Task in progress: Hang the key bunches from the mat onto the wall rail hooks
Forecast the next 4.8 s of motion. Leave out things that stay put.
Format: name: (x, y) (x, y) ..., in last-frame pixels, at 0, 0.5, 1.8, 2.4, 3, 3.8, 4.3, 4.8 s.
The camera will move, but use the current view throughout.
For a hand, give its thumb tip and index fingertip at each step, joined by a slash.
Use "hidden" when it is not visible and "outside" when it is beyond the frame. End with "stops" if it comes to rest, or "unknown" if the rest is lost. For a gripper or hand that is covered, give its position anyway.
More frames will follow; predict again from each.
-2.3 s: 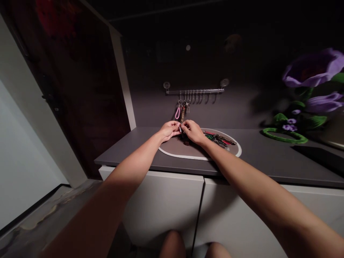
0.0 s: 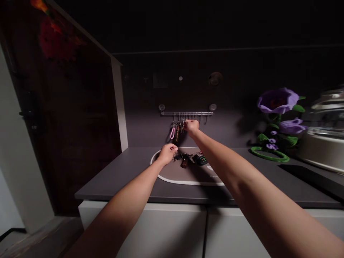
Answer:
small black-headed key bunch: (176, 157) (176, 157) (176, 157) (174, 155) (177, 150) (178, 148) (182, 145) (187, 132)
left hand: (177, 149)/(178, 150) (177, 149)/(178, 150) (175, 154)/(177, 155) (174, 149)/(175, 151) (176, 143)/(175, 144) (177, 144)/(177, 143) (177, 146)/(178, 148) (179, 150)/(181, 153)
right hand: (185, 120)/(185, 121) (186, 124)/(186, 124) (182, 152)/(179, 151) (181, 151)/(178, 151) (179, 146)/(177, 146) (180, 144)/(179, 145) (184, 142)/(183, 143) (188, 127)/(188, 129)

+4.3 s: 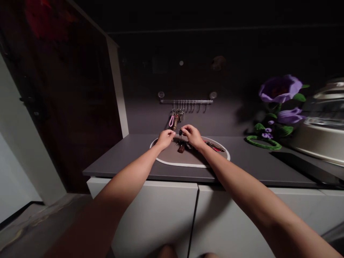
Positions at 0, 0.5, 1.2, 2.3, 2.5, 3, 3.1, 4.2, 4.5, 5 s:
small black-headed key bunch: (181, 133) (186, 120) (186, 114) stops
black and silver key bunch: (181, 142) (181, 142) (181, 142) (181, 142) (181, 142) (181, 142) (181, 142) (176, 140) (177, 137) (183, 136)
right hand: (182, 129)/(182, 130) (187, 115)/(187, 117) (189, 107)/(188, 108) (188, 116)/(188, 116) (188, 120)/(187, 120) (188, 132)/(186, 131) (188, 135)/(186, 134) (187, 137)/(184, 136) (187, 136)/(185, 136) (186, 130)/(184, 130)

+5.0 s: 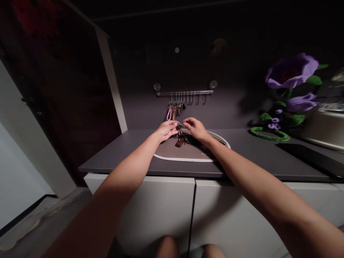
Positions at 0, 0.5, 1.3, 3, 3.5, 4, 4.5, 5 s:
black and silver key bunch: (180, 129) (181, 131) (185, 126) (187, 105) (186, 106) (186, 107) stops
left hand: (177, 124)/(178, 123) (180, 125)/(181, 124) (182, 123)/(183, 125) (177, 124)/(178, 129) stops
right hand: (184, 123)/(182, 123) (182, 125)/(182, 126) (187, 122)/(188, 123) (188, 99)/(188, 101) (188, 100)/(188, 101) (190, 103)/(189, 103) stops

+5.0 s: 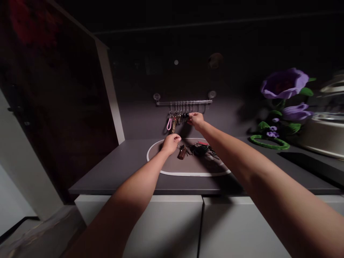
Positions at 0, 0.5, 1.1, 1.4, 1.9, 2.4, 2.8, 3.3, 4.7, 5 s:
key bunch with large ring: (188, 150) (188, 150) (188, 150) (188, 150) (188, 150) (188, 150) (187, 149) (185, 148) (183, 134) (185, 133)
left hand: (180, 139)/(181, 139) (180, 139)/(182, 139) (179, 139)/(181, 139) (179, 139)/(181, 139) (182, 144)/(180, 146) (180, 145)/(180, 147) (178, 145)/(179, 146) (179, 143)/(179, 144) (181, 130)/(178, 131) (185, 133)/(182, 133)
right hand: (190, 114)/(189, 115) (189, 118)/(188, 118) (184, 124)/(185, 125) (185, 131)/(186, 133) (186, 140)/(186, 141) (186, 144)/(185, 146) (188, 148)/(184, 149) (186, 146)/(186, 148) (186, 129)/(189, 124) (188, 127)/(190, 123)

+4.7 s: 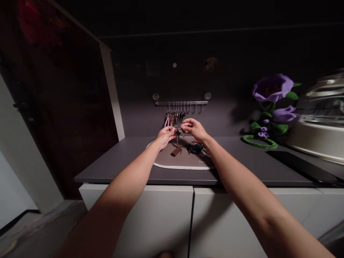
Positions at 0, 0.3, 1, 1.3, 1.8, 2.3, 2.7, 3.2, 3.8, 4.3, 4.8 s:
key bunch with large ring: (178, 132) (180, 131) (180, 132) (177, 133) (179, 129) (189, 120) (193, 115) (191, 117) (187, 118) stops
left hand: (177, 128)/(174, 129) (180, 130)/(178, 131) (179, 129)/(179, 130) (177, 127)/(176, 128) (177, 127)/(177, 126) (180, 134)/(181, 135) (181, 137)/(182, 139) stops
right hand: (182, 127)/(184, 123) (183, 125)/(185, 122) (179, 128)/(181, 124) (177, 129)/(178, 129) (181, 125)/(182, 125) (190, 114)/(192, 116) (193, 109)/(195, 110) (192, 111)/(193, 112) (190, 111)/(190, 111) (190, 113)/(190, 113) (189, 115)/(189, 114)

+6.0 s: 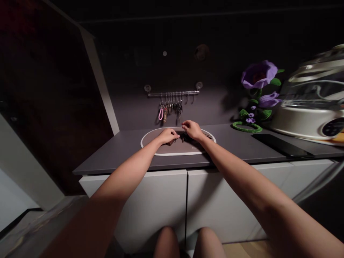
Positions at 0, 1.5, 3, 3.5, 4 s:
key bunch with brown fob: (173, 140) (169, 132) (170, 130) (178, 125) (186, 117)
left hand: (180, 136)/(177, 139) (172, 121)/(171, 122) (171, 121)/(170, 122) (178, 126)/(177, 127) (178, 126)/(177, 128)
right hand: (182, 127)/(181, 126) (172, 129)/(175, 129) (179, 120)/(178, 122) (182, 117)/(181, 119) (190, 106)/(188, 110)

